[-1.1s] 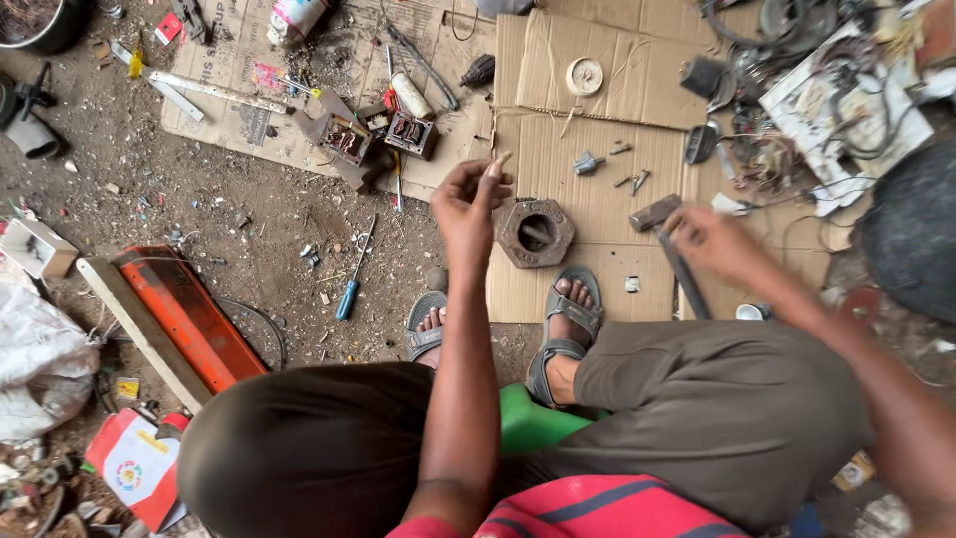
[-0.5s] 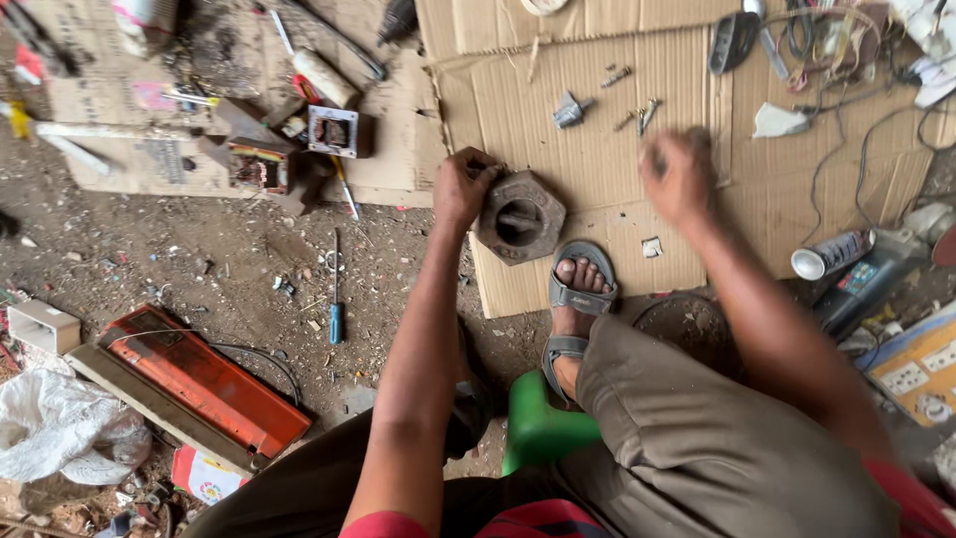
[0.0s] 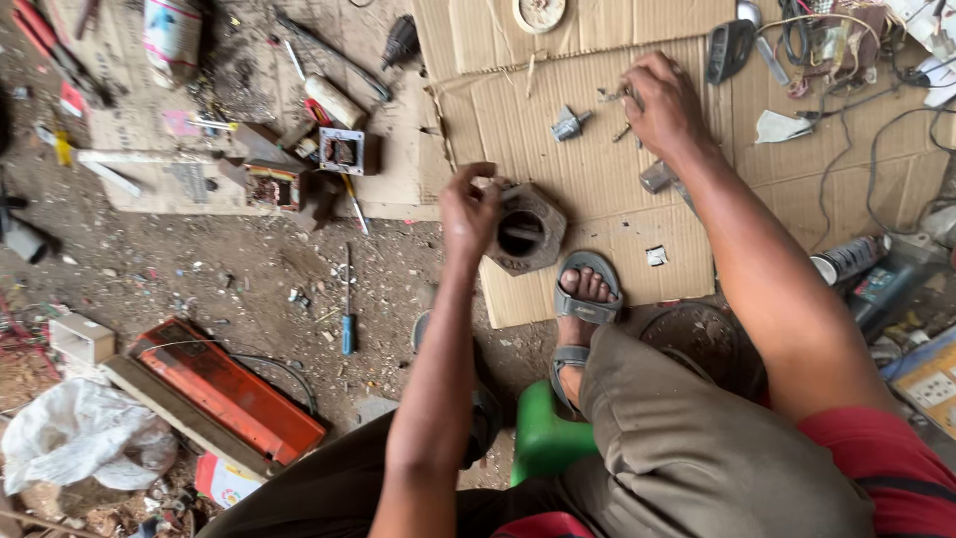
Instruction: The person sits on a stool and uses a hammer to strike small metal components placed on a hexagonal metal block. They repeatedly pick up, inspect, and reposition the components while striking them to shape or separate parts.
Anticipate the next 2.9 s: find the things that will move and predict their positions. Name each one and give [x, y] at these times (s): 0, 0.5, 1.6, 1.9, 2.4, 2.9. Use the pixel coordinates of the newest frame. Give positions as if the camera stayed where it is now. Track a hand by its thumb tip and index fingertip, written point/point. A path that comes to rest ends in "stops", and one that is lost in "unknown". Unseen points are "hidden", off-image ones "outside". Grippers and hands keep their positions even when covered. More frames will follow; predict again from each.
hammer: [680, 191] [680, 191] hidden hidden hidden [686, 222]
small brass piece: [499, 184] [560, 228] hidden hidden [577, 275] [488, 247]
small metal pin component: [612, 94] [589, 217] [618, 288] [621, 286] [604, 243] hidden
left hand: [498, 186]/[493, 168] [567, 235]/[560, 220] [600, 336]/[594, 309] [602, 330]/[595, 306] [574, 289]/[574, 266] [490, 253]/[482, 247]
right hand: [623, 102]/[623, 86] [585, 235]/[587, 215] [615, 324]/[617, 307] [616, 321]/[624, 308] [596, 275]/[598, 261] [660, 249]/[686, 215]

